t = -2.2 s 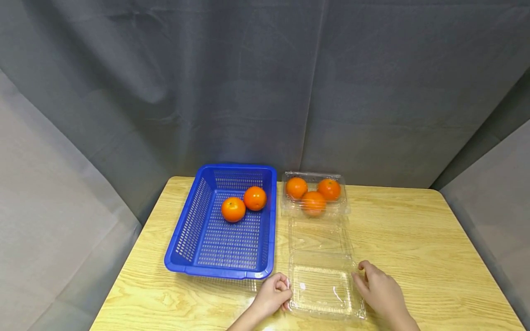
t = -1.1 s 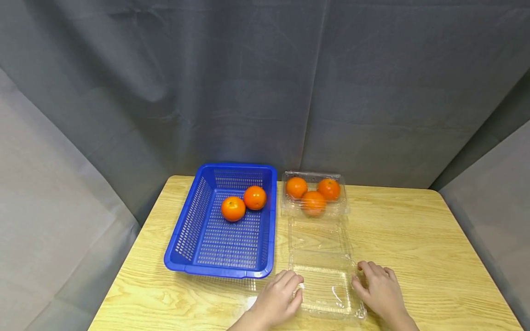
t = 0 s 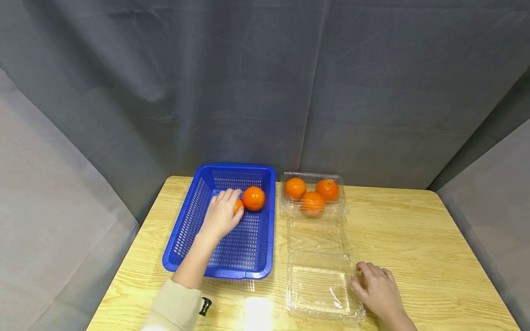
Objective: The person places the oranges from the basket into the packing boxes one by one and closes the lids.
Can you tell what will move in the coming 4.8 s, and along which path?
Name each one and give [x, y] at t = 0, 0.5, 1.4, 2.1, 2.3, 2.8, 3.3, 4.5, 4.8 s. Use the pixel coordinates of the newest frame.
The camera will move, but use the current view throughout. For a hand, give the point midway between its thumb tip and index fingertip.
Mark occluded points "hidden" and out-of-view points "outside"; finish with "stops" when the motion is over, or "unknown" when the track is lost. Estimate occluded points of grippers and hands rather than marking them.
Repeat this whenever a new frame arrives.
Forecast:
orange: [235, 208] [235, 208] [234, 208] [234, 209] [234, 210] [236, 208] [246, 201] [303, 224] [315, 236]
left hand: [250, 199] [245, 199] [247, 205] [247, 207] [247, 207] [249, 204] [258, 199] [314, 224] [326, 237]

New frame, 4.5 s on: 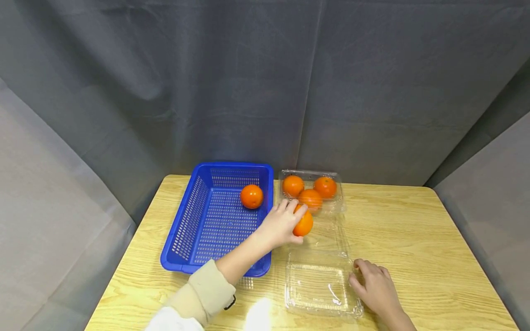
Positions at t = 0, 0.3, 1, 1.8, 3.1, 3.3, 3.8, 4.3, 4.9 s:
orange: [301, 222] [313, 234] [332, 263] [335, 276] [332, 278] stops
left hand: [311, 221] [324, 235] [341, 263] [344, 279] [343, 277] [343, 277] [344, 278] [345, 274] [326, 235]

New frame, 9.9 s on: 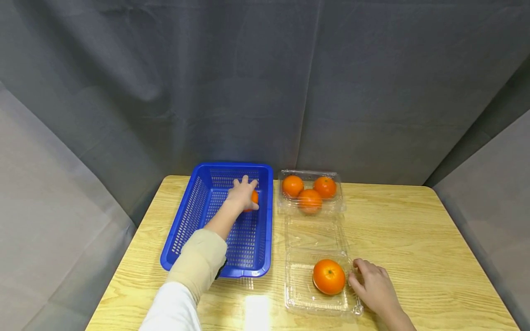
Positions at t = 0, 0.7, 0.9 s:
orange: [249, 200] [259, 194] hidden

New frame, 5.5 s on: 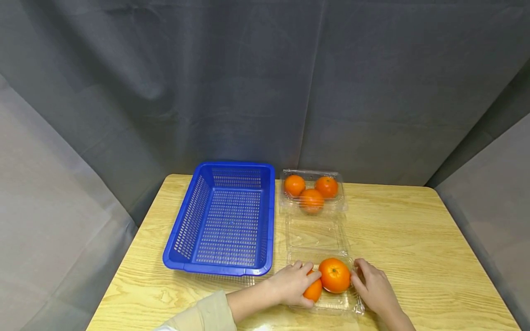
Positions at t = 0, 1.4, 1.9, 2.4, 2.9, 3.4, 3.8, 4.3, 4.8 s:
left hand: [323, 286] [295, 272] [293, 282] [294, 282] [294, 282] [294, 285] [295, 288] [295, 287] [295, 279]
right hand: [357, 266] [358, 265] [357, 265] [358, 264] [354, 237] [350, 236] [351, 235] [353, 232] [362, 224]

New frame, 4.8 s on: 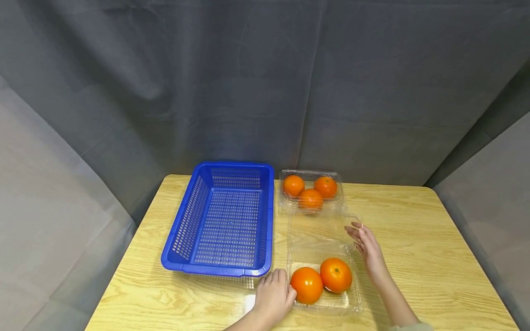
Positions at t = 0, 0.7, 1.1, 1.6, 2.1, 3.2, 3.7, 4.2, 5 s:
orange: [335, 275] [335, 275] [335, 275] [335, 275] [335, 275] [335, 275] [335, 275] [336, 274] [331, 254]
orange: [306, 285] [306, 285] [306, 285] [306, 285] [306, 285] [306, 285] [306, 285] [308, 283] [306, 263]
clear plastic clamshell box: [322, 274] [324, 276] [324, 278] [323, 280] [324, 281] [323, 280] [324, 279] [323, 278] [320, 259]
left hand: [294, 280] [295, 280] [298, 277] [294, 277] [298, 283] [298, 283] [303, 281] [311, 286] [311, 265]
right hand: [361, 225] [369, 256] [370, 279] [366, 291] [366, 293] [364, 295] [361, 290] [348, 291] [345, 270]

